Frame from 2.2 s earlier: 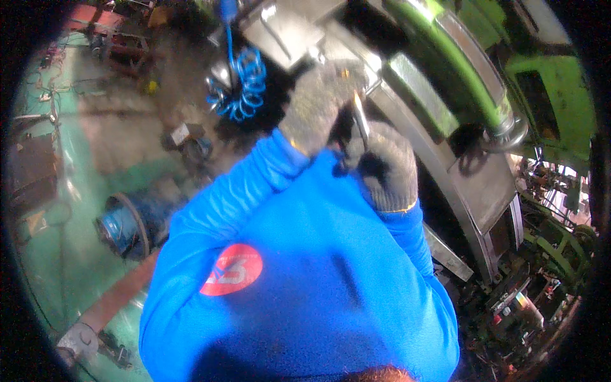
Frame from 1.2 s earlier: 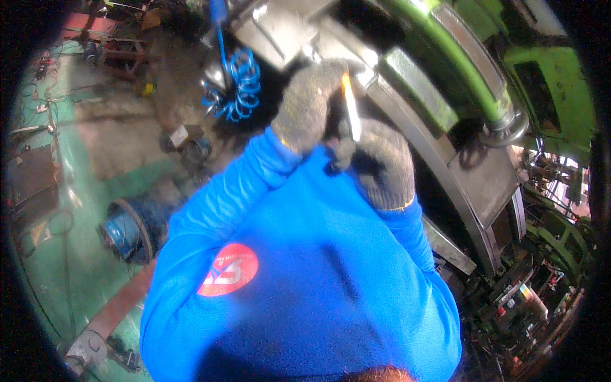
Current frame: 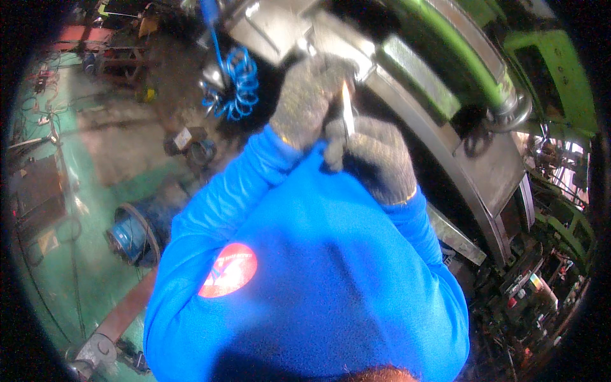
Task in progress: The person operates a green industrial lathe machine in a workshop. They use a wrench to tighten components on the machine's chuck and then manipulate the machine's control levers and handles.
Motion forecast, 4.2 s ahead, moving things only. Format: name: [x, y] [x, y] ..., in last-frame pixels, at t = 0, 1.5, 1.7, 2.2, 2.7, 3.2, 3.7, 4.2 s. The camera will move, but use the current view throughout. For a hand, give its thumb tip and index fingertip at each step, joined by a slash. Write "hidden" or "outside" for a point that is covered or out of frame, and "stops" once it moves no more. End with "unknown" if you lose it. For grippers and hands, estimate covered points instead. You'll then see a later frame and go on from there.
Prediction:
gold-tipped threading tap with steel holder: [347, 107] [347, 117] [347, 116] [351, 109] [351, 105] [349, 106] [356, 94] [342, 104]
left hand: [344, 78]/[351, 74] [338, 83]/[343, 75] [341, 86]/[344, 77] [343, 79]/[347, 67] [342, 74]/[344, 68] [344, 81]/[341, 75] [342, 61]/[348, 69] [338, 75]/[341, 73]
right hand: [353, 141]/[334, 138] [351, 153]/[328, 138] [350, 148]/[328, 148] [355, 141]/[331, 132] [357, 139]/[331, 132] [356, 138]/[329, 132] [371, 124]/[333, 124] [354, 108]/[333, 117]

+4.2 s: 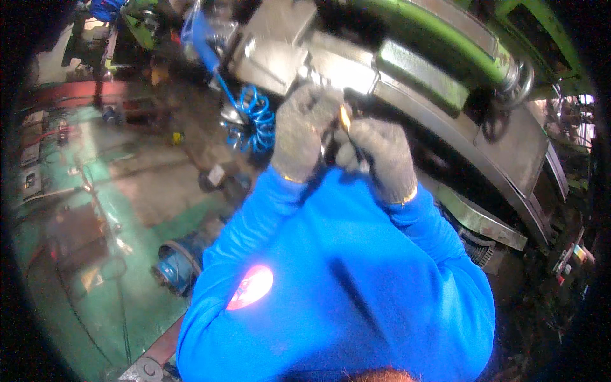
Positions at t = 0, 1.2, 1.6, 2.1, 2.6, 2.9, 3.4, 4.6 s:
gold-tipped threading tap with steel holder: [347, 124] [228, 169] [228, 173] [229, 164] [239, 151] [266, 147] [338, 119] outside
left hand: [335, 98]/[339, 95] [225, 146]/[234, 136] [226, 148]/[237, 141] [223, 137]/[239, 130] [225, 125]/[246, 116] [247, 127]/[271, 119] [337, 123]/[347, 113] outside
right hand: [357, 125]/[342, 137] [220, 200]/[226, 186] [218, 198]/[225, 185] [222, 188]/[230, 174] [242, 177]/[247, 165] [268, 182]/[282, 168] [349, 147]/[353, 135] outside

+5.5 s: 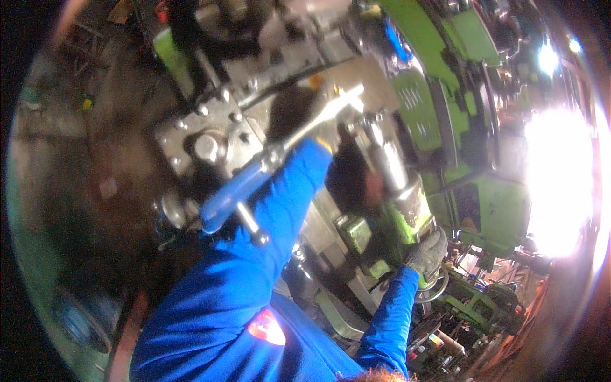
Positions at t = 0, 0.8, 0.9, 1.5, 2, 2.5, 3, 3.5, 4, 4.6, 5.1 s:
gold-tipped threading tap with steel holder: [340, 94] [334, 79] [335, 80] [337, 83] [347, 88] [353, 92] [352, 93] [356, 97] [355, 97] [361, 106] [361, 106]
left hand: [356, 88]/[357, 97] [356, 91]/[355, 99] [354, 92]/[353, 100] [354, 87]/[354, 97] [350, 93]/[350, 102] [356, 98]/[355, 107] [357, 97]/[358, 104] [363, 104]/[362, 114] [359, 106]/[361, 111] [343, 116]/[339, 109] [351, 261]/[358, 243]

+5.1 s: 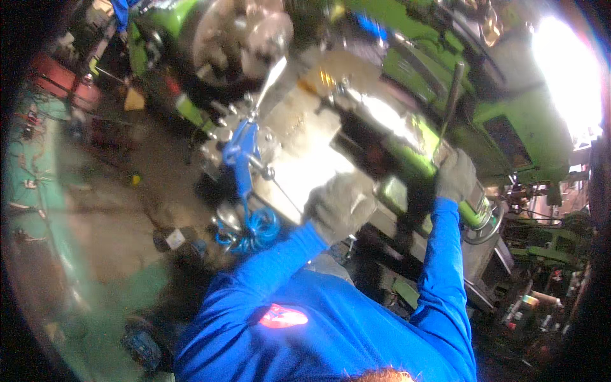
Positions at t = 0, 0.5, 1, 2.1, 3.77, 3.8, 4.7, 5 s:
steel tailstock handwheel: [485, 223] [485, 223] [485, 223] [485, 221] [479, 205] stops
left hand: [370, 199]/[368, 181] [303, 256]/[300, 245] [216, 218]/[213, 206] [222, 122]/[224, 118] [228, 126]/[232, 125] stops
right hand: [453, 155]/[458, 150] [455, 157]/[464, 153] [436, 277]/[427, 284] [481, 217]/[477, 232] [486, 209]/[482, 226] stops

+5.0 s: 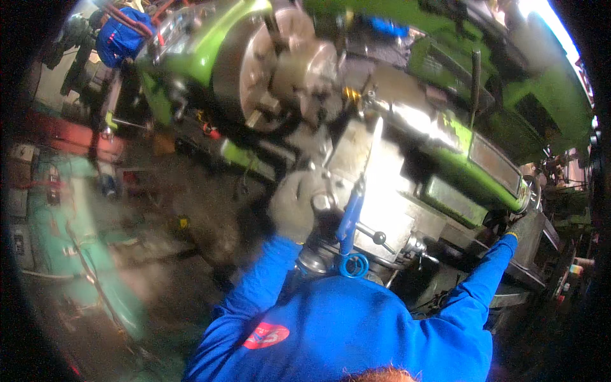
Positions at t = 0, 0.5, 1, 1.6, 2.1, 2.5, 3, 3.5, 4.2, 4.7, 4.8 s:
steel tailstock handwheel: [531, 197] [534, 199] [534, 204] [531, 209] stops
left hand: [310, 178]/[309, 176] [314, 126]/[320, 119] [353, 98]/[359, 99] [358, 97]/[366, 102] [348, 100]/[357, 99] [356, 112]/[364, 109] [354, 116]/[359, 111] [355, 113]/[360, 104] stops
right hand: [532, 200]/[530, 217] [538, 189]/[542, 203] [540, 192]/[543, 201] [537, 199]/[543, 198] [536, 200]/[543, 192] [539, 204]/[546, 197] stops

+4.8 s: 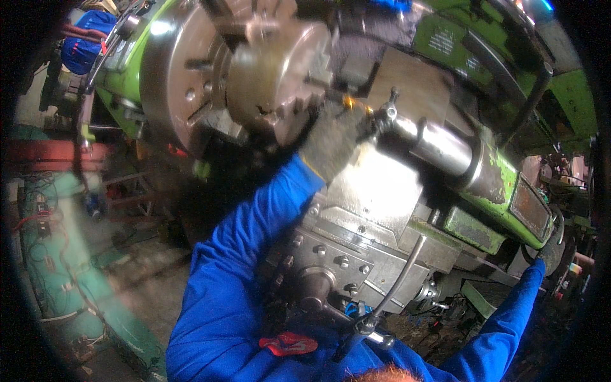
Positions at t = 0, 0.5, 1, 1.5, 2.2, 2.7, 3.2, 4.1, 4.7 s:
gold-tipped threading tap with steel holder: [363, 107] [360, 111] [360, 111] [360, 111] [369, 108] [321, 101] [343, 98] stops
steel tailstock handwheel: [550, 233] [550, 233] [550, 220] [545, 237] stops
left hand: [358, 129]/[364, 114] [351, 146]/[361, 124] [263, 257]/[266, 218] [285, 250]/[276, 236] [296, 234]/[289, 226] [265, 254]/[263, 245] [279, 249]/[273, 237] [307, 269]/[285, 251] [319, 274]/[282, 249]
right hand: [557, 231]/[563, 223] [557, 227]/[561, 221] [552, 222]/[563, 215] [470, 254]/[477, 242] [391, 124]/[379, 114] [335, 133]/[327, 130] [344, 145]/[340, 127] [364, 118]/[354, 105] [364, 118]/[352, 106]

